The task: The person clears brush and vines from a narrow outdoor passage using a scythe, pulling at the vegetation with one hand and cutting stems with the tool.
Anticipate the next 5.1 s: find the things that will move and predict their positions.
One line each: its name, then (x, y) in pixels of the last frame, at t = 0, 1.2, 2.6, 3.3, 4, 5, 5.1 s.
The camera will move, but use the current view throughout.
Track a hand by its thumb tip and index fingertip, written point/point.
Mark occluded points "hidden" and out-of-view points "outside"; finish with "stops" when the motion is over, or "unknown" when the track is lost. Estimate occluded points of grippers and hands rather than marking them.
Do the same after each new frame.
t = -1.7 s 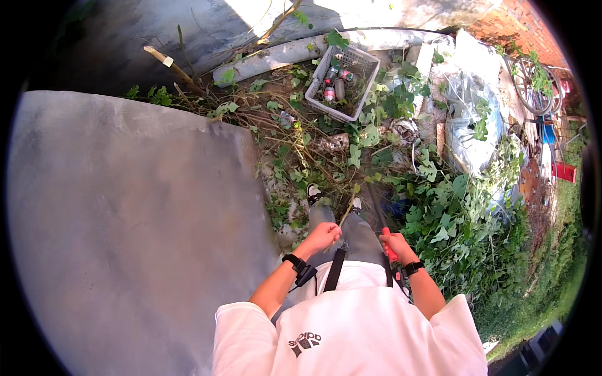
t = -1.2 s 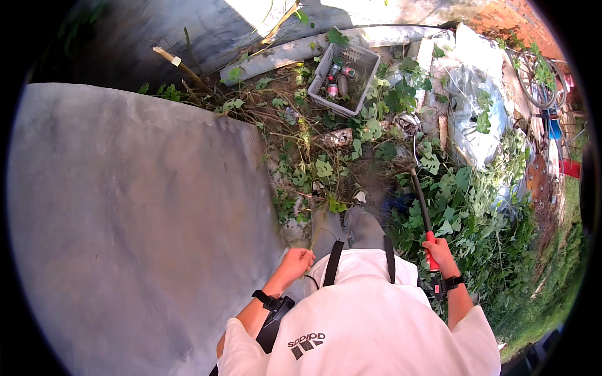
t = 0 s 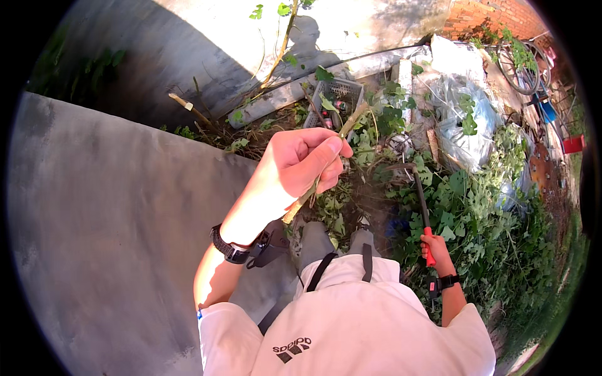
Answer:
long sickle with red grip: (423, 209) (390, 203) (370, 149) hidden (420, 286) (436, 281) (437, 294)
long woody branch with leaves: (362, 118) (353, 181) (301, 35) hidden (361, 228) (396, 229) (391, 222)
left hand: (341, 144)/(349, 161) (315, 221)/(319, 230) (300, 58)/(284, 81) (573, 216)/(567, 215) (353, 226)/(345, 223) (383, 241)/(379, 247) (383, 235)/(378, 241)
right hand: (421, 237)/(423, 240) (390, 222)/(391, 226) (374, 206)/(377, 206) unknown

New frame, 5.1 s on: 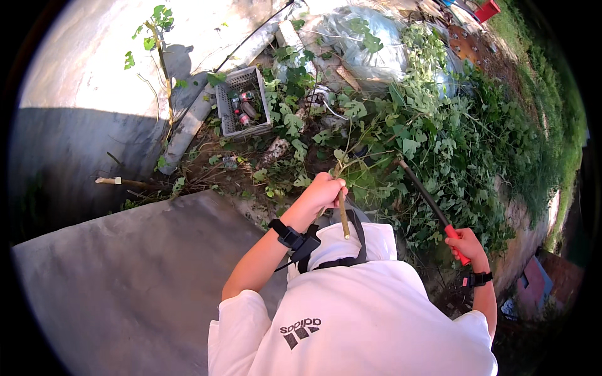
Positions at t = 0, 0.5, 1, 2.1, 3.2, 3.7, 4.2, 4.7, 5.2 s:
long sickle with red grip: (433, 204) (368, 187) (511, 137) (521, 190) (529, 212) (443, 185) (380, 194) (395, 207) (427, 168)
long woody branch with leaves: (340, 165) (377, 176) (509, 177) (504, 186) (507, 196) hidden hidden hidden hidden
left hand: (343, 182)/(342, 191) (413, 183)/(410, 194) (526, 219)/(520, 216) (312, 246)/(309, 247) (299, 238)/(300, 239) (311, 256)/(311, 256) (308, 304)/(309, 304) (342, 268)/(342, 266) (335, 264)/(334, 265)
right hand: (447, 241)/(450, 243) (399, 224)/(401, 222) (517, 188)/(514, 185) (518, 198)/(514, 195) (500, 221)/(500, 227) (430, 213)/(432, 217) (380, 208)/(381, 208) (408, 227)/(410, 227) (451, 202)/(445, 204)

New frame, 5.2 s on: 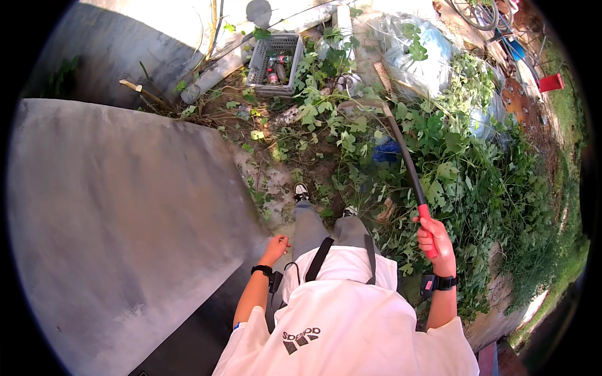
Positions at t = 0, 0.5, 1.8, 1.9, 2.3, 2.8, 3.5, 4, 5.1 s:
long sickle with red grip: (411, 171) (490, 255) (333, 193) (330, 195) (359, 199) (348, 204) (396, 217) (404, 200) (467, 247)
tangled bunch of leafy vines: (350, 141) (350, 141) (350, 141) (350, 141) (347, 153) (350, 153) (365, 146) (372, 101) (360, 97)
left hand: (288, 238)/(288, 239) (296, 237)/(297, 238) (259, 273)/(261, 272) (259, 271)/(261, 270) (265, 270)/(267, 269) (265, 265)/(267, 265) (362, 204)/(350, 199) (345, 171)/(328, 160) (408, 104)/(407, 106)
right hand: (425, 220)/(418, 220) (475, 250)/(473, 259) (329, 205)/(329, 212) (326, 206)/(327, 212) (347, 211)/(349, 219) (345, 215)/(346, 223) (404, 266)/(401, 274) (415, 262)/(403, 266) (453, 270)/(447, 276)

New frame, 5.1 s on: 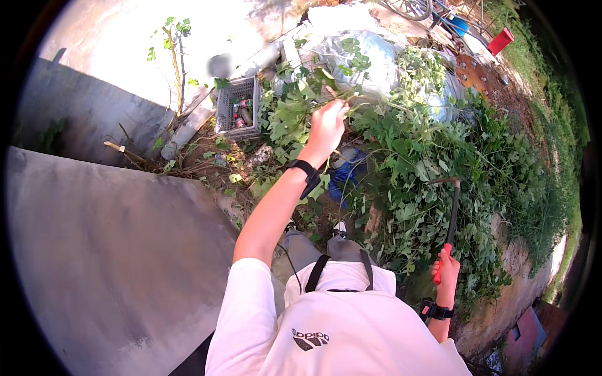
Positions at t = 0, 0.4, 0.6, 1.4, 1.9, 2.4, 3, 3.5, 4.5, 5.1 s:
long sickle with red grip: (452, 223) (420, 243) (403, 252) (291, 206) (273, 219) (286, 211) (266, 219) (265, 213) (394, 235) (175, 67)
tangled bunch of leafy vines: (306, 115) (497, 86) (456, 148) hidden hidden hidden hidden hidden hidden hidden
thin green sprig with broad leaves: hidden hidden hidden hidden (265, 239) (265, 239) (248, 237) (244, 226) (207, 213) (194, 224)
left hand: (343, 107)/(344, 109) (552, 200)/(553, 194) (459, 199)/(461, 193) (268, 282)/(270, 282) (270, 263)/(272, 266) (277, 239)/(279, 240) (270, 232)/(268, 236) (269, 215)/(276, 219) (241, 225)/(247, 231) (234, 243)/(240, 249)
right hand: (445, 249)/(441, 257) (414, 274)/(411, 281) (407, 272)/(405, 280) (295, 221)/(300, 226) (282, 230)/(284, 235) (287, 224)/(290, 229) (277, 230)/(278, 238) (275, 228)/(276, 237) (399, 254)/(399, 261) (201, 129)/(204, 129)

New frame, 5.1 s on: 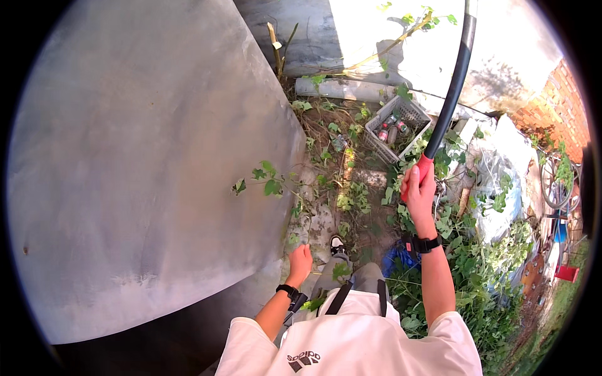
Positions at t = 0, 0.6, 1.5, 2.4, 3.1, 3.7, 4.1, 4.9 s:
long sickle with red grip: (455, 89) (428, 207) (407, 184) (345, 140) (359, 72) (365, 152) (342, 126) (341, 135)
thin green sprig with broad leaves: (292, 196) (286, 185) (298, 183) (311, 186) (315, 189) (299, 191) (291, 216) (310, 219)
left hand: (308, 245)/(306, 253) (304, 245)/(302, 253) (318, 248)/(316, 255) (327, 246)/(325, 254) (328, 240)/(328, 249) (326, 263)/(325, 270) (315, 279)/(315, 284) (323, 281)/(322, 281)
right hand: (415, 166)/(414, 166) (429, 226)/(432, 229) (420, 199)/(425, 198) (368, 166)/(372, 167) (372, 125)/(379, 130) (392, 170)/(394, 170) (369, 149)/(377, 151) (366, 161)/(375, 165)

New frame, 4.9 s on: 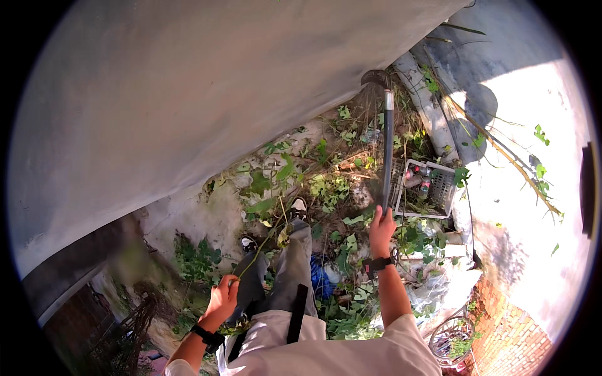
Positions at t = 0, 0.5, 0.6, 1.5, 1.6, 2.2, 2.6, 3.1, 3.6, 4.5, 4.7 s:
long sickle with red grip: (388, 155) (376, 230) (381, 238) (336, 209) (345, 222) (426, 247) (519, 179) (383, 358) outside (533, 234) (533, 227)
thin green sprig with broad leaves: (275, 211) (242, 246) (220, 242) hidden hidden hidden hidden hidden hidden hidden hidden
left hand: (237, 285)/(235, 282) (212, 317)/(214, 319) (194, 303)/(197, 305) (187, 300)/(186, 305) (192, 277)/(190, 283) (193, 257)/(188, 266) (213, 183)/(213, 191) (259, 151)/(257, 154) (354, 112)/(347, 101) (474, 254)/(485, 236) (483, 251)/(489, 242)
right hand: (379, 207)/(381, 217) (372, 259)/(376, 267) (373, 264)/(376, 274) (335, 232)/(339, 248) (345, 245)/(350, 258) (398, 283)/(386, 292) (490, 249)/(490, 259) (400, 334)/(400, 335) outside (516, 233)/(511, 238) (522, 227)/(515, 232)

